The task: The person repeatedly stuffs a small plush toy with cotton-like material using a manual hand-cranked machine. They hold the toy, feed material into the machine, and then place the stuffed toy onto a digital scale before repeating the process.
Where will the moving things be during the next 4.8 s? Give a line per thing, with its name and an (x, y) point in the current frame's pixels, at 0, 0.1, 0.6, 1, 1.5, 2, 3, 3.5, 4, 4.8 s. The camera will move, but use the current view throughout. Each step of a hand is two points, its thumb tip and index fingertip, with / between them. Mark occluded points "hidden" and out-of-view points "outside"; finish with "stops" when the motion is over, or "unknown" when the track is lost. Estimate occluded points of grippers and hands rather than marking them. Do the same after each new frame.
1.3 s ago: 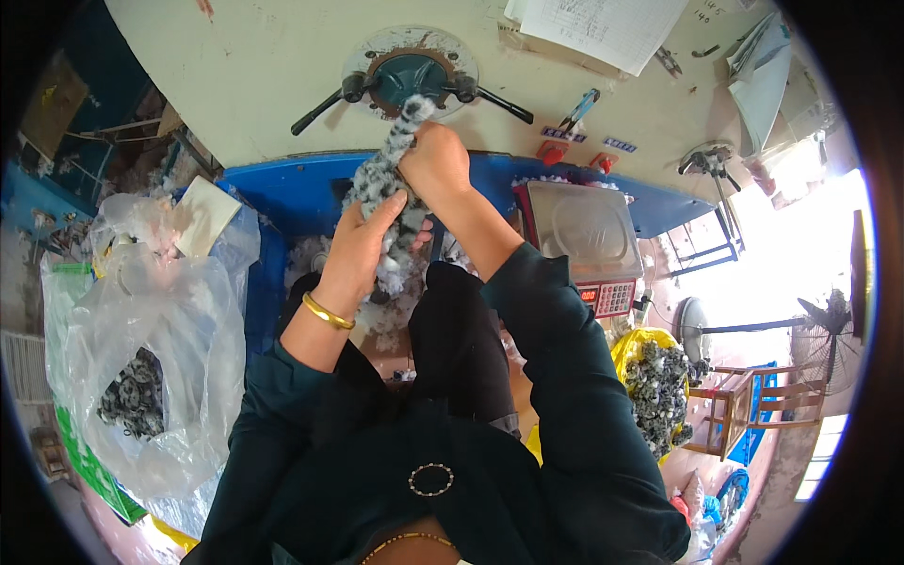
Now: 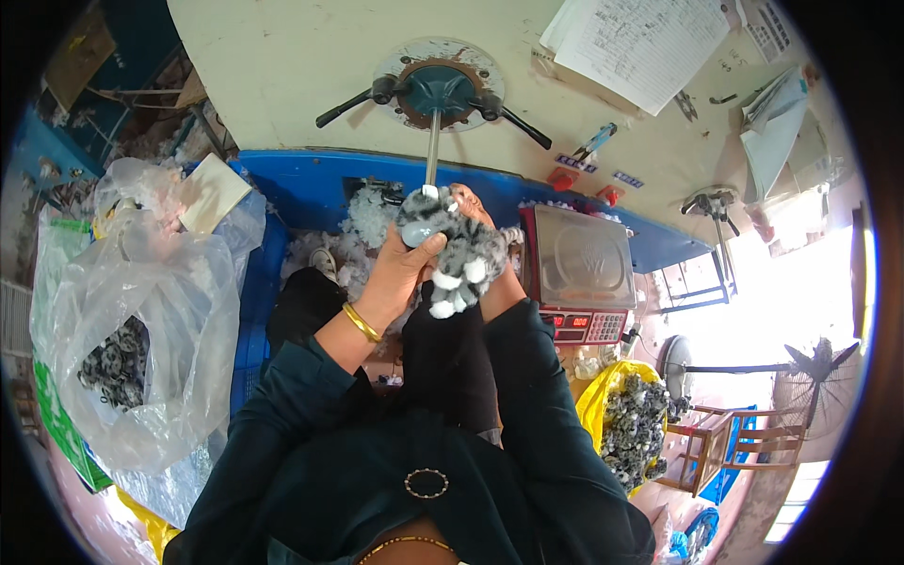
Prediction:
grey and black striped plush toy: (452, 247) (455, 244) (429, 245) (434, 231) (441, 233) (417, 240) (424, 280) (599, 265) (604, 269) hidden
left hand: (439, 232)/(425, 215) (442, 223)/(423, 211) (432, 224)/(418, 209) (428, 216)/(419, 203) (417, 234)/(419, 212) (389, 233)/(394, 214) (396, 268)/(398, 246) (374, 313)/(379, 309) (383, 330)/(385, 325) (134, 324)/(115, 329)
right hand: (457, 196)/(453, 202) (467, 204)/(455, 203) (428, 216)/(433, 192) (432, 199)/(439, 173) (424, 253)/(457, 167) (399, 249)/(466, 175) (422, 294)/(466, 204) (584, 296)/(626, 282) (590, 281)/(617, 272) (635, 379)/(648, 367)

